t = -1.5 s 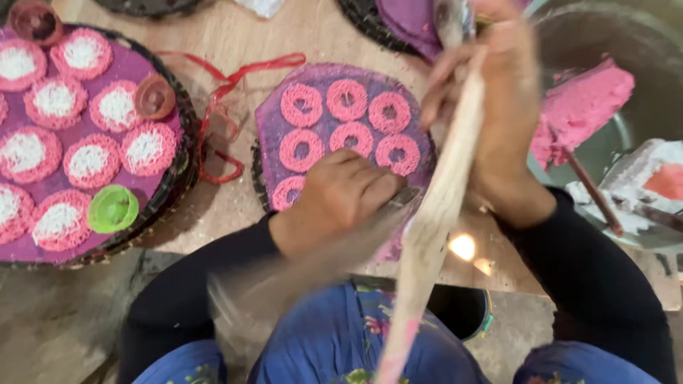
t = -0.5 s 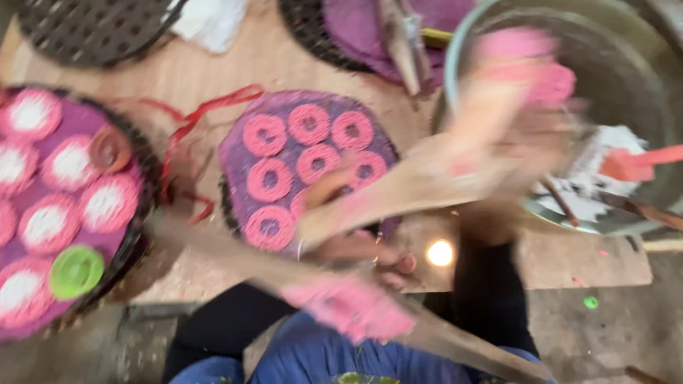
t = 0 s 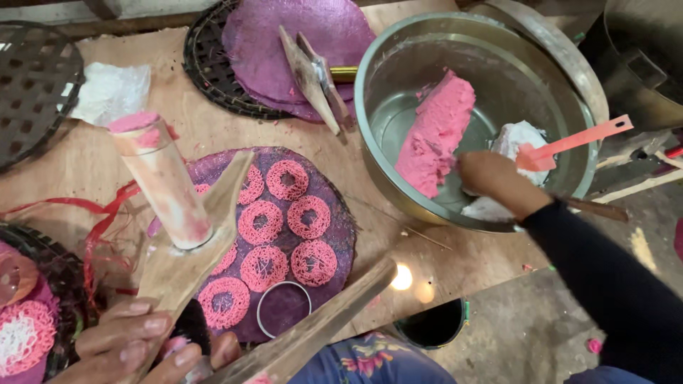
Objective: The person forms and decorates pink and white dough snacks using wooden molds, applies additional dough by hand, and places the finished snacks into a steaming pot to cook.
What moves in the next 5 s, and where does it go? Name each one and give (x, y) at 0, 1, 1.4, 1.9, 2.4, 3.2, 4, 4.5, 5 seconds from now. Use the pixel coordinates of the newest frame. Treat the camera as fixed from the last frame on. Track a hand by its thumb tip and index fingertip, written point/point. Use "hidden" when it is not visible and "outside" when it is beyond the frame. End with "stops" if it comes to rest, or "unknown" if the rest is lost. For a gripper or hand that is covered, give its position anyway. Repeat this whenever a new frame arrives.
pale wooden press plunger with pink stains: (187, 245) (194, 246) (204, 220) (259, 177) (203, 220) (206, 198) (345, 313) (428, 238) (405, 299)
wooden press mold with black barrel: (272, 363) (267, 344) (255, 322) (316, 231) (300, 263) (298, 228) (178, 272) (281, 288) (330, 338)
reddish-brown dough knife: (486, 162) (513, 106) (533, 155) (489, 225) (450, 236) (383, 254) (509, 192) stops
scoop of pink dough: hidden (435, 158) (431, 163) (391, 209) (334, 225) (320, 194) (173, 257) (293, 276) hidden
left hand: (212, 336)/(192, 351) (234, 320)/(204, 323) (240, 287)/(209, 266) (307, 187)/(269, 191) (304, 229)/(285, 233) (276, 178)/(231, 196) (257, 229)/(247, 195) (307, 282)/(291, 264) (354, 355)/(334, 322)
right hand: (461, 170)/(462, 165) (464, 127)/(459, 126) (480, 166)/(465, 160) (481, 227)/(464, 225) (387, 266)/(373, 245) (389, 264)/(396, 273) (342, 311)/(332, 281) (449, 263)/(410, 210) (395, 378)/(371, 288)

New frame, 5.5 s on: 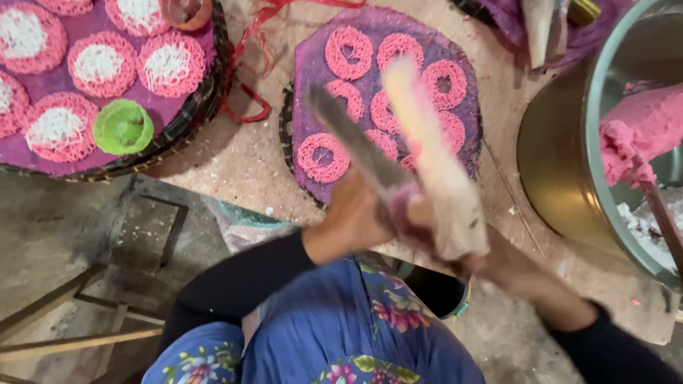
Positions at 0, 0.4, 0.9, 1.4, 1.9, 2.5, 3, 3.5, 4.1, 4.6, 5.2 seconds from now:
pale wooden press plunger with pink stains: (448, 203) (423, 176) (386, 188) (401, 189) (373, 187) (434, 179) (343, 166) (297, 154) (308, 140) (256, 132) (272, 108)
wooden press mold with black barrel: (397, 197) (403, 192) (372, 203) (388, 208) (328, 176) (403, 186) (204, 121) (134, 123) (160, 110) (424, 190) (443, 148)
thin white ring mold: (370, 199) (370, 199) (370, 199) (370, 199) (370, 199) (370, 199) (374, 202) (378, 206) (379, 218) (504, 250) (513, 249)
left hand: (416, 244)/(418, 189) (258, 72)/(352, 65) (261, 103)/(295, 137) (295, 115)/(317, 141) (256, 104)/(280, 133) (265, 119)/(343, 91) (365, 187)/(355, 150) (329, 177)/(306, 138) (331, 160)/(316, 129) (299, 159)/(294, 140) (312, 131)/(292, 101)
right hand: (461, 266)/(443, 215) (503, 201)/(474, 235) (453, 208)/(461, 216) (463, 208)/(491, 247) (421, 210)/(448, 230) (479, 205)/(498, 232) (381, 230)/(386, 193) (380, 230)/(399, 171) (395, 192)/(397, 178) (527, 261)/(535, 262) (454, 254)/(452, 237)

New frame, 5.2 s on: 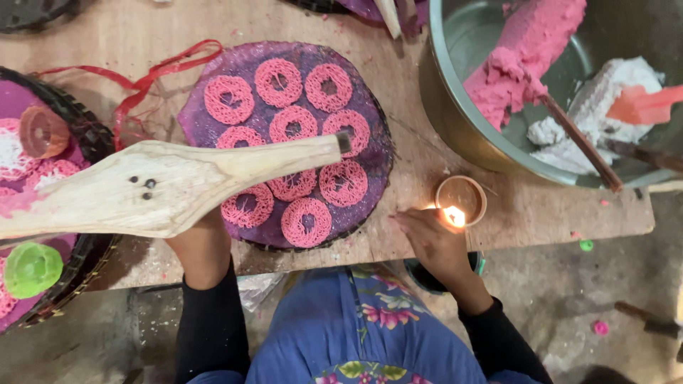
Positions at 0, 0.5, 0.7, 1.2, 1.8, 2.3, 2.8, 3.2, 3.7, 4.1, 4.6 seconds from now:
pale wooden press plunger with pink stains: (144, 188) (158, 213) (252, 244) (352, 105) outside outside stops
wooden press mold with black barrel: (344, 142) hidden hidden hidden outside outside hidden hidden hidden hidden hidden
weathered wooden press plunger with white rod: (388, 15) (388, 15) (388, 15) (388, 15) (388, 15) outside (278, 147) (219, 171) (232, 179) (220, 182) (299, 124)
wooden press mold with brass barrel: outside outside outside outside outside outside (186, 185) (211, 201) (208, 200) (193, 200) (279, 150)
left hand: (210, 184)/(180, 166) (217, 199)/(183, 183) (279, 217)/(263, 197) (298, 207)/(261, 203) (213, 260)/(203, 258) (215, 194)/(194, 170) outside/(43, 51) (36, 146)/(101, 150) (75, 158)/(126, 177) (61, 165)/(114, 181) (212, 172)/(203, 166)
right hand: (404, 232)/(394, 217) outside/(477, 367) (386, 297)/(391, 236) (376, 169)/(380, 130) outside outside (332, 189)/(324, 189) (327, 156)/(333, 175) (307, 165)/(326, 174) (302, 167)/(318, 170) (361, 150)/(340, 170)

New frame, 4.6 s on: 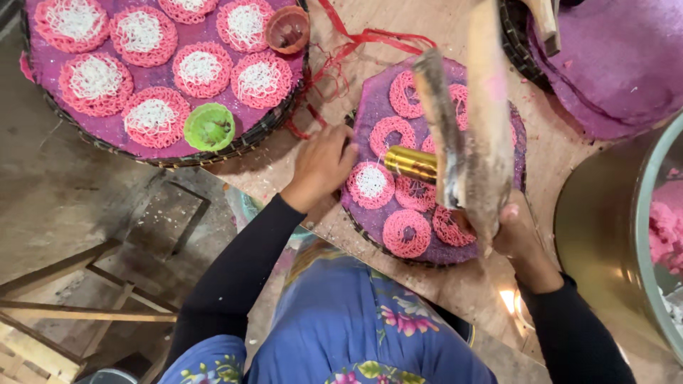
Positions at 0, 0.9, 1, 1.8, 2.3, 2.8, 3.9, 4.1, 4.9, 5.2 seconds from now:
weathered wooden press plunger with white rod: (489, 160) (473, 202) (457, 195) (430, 190) (454, 181) (475, 161) (395, 147) (386, 153) (405, 152) (400, 139)
wooden press mold with brass barrel: (443, 165) (435, 205) (429, 205) (396, 196) (406, 189) (438, 176) (359, 166) (353, 172) (328, 155) (327, 137)
small woven tray with purple liner and pink dough rings: (435, 162) (442, 186) (442, 186) (442, 186) (442, 186) (435, 187) (424, 172) stops
left hand: (356, 141)/(350, 130) (391, 162)/(375, 95) (350, 103)/(403, 76) (317, 98)/(345, 133) (307, 108)/(356, 112) (350, 188)/(336, 190) (229, 130)/(286, 142) (229, 136)/(282, 146) (361, 160)/(359, 145) (359, 162)/(363, 153)
right hand: (515, 213)/(460, 211) (519, 243)/(482, 236) (507, 230)/(473, 222) (462, 202)/(466, 228) (501, 196)/(492, 206) (520, 186)/(494, 208) (425, 145)/(444, 154) (420, 148)/(445, 162) (433, 150)/(436, 155) (432, 142)/(445, 154)

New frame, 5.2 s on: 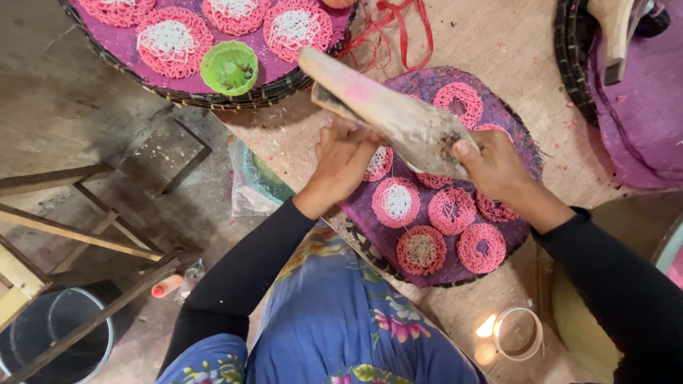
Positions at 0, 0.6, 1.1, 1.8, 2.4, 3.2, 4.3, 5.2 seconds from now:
weathered wooden press plunger with white rod: (422, 133) (422, 123) (448, 241) outside (500, 199) (530, 165) outside (567, 184)
wooden press mold with brass barrel: (347, 112) (375, 126) (391, 191) (420, 279) (438, 331) (489, 279) (654, 344) (532, 284)
small woven tray with purple liner and pink dough rings: (441, 176) (430, 186) stops
scoop of white dough: hidden hidden hidden hidden hidden outside outside (644, 351)
left hand: (373, 147)/(379, 139) (364, 174)/(350, 123) (435, 232)/(448, 205) (439, 325)/(458, 290) (425, 271)/(447, 246) (470, 266)/(511, 240) outside (582, 232)/(600, 204)
right hand: (456, 145)/(464, 161) (459, 140)/(462, 172) (528, 125)/(537, 89) outside outside outside outside outside/(606, 345)

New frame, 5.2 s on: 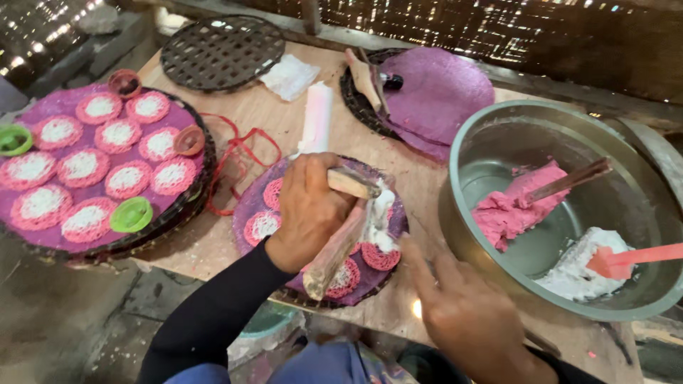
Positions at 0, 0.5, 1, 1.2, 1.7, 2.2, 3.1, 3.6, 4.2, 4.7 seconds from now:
weathered wooden press plunger with white rod: (326, 165) (316, 150) (316, 144) (311, 143) (311, 196) (318, 222) (332, 195) (343, 256) (411, 236) (355, 280)
wooden press mold with brass barrel: (357, 229) (348, 196) (351, 186) (346, 182) (211, 169) (239, 169) (228, 196) (285, 174) (306, 245) (309, 282)
wood-handled knife with dark blade: (411, 256) (427, 250) (404, 265) (433, 253) (535, 283) (437, 282) (622, 283) (582, 290) stops
scoop of white dough: (381, 213) (354, 194) (359, 204) (395, 193) (512, 218) (375, 253) (562, 254) (507, 250) hidden hidden
left hand: (361, 185)/(343, 165) (385, 185)/(364, 168) (387, 183)/(371, 167) (381, 181)/(368, 166) (250, 175)/(256, 161) (267, 196)/(274, 186) (282, 216)/(282, 182) (281, 198)/(321, 182) (325, 266)/(318, 235) (321, 302)/(324, 271)
right hand: (438, 286)/(412, 237) (437, 274)/(444, 251) (414, 287)/(421, 265) (432, 285)/(439, 265) (535, 313)/(524, 305) (455, 295)/(444, 280) (602, 287)/(638, 281) (397, 239)/(310, 251) (389, 277)/(409, 230) (350, 333)/(359, 288)

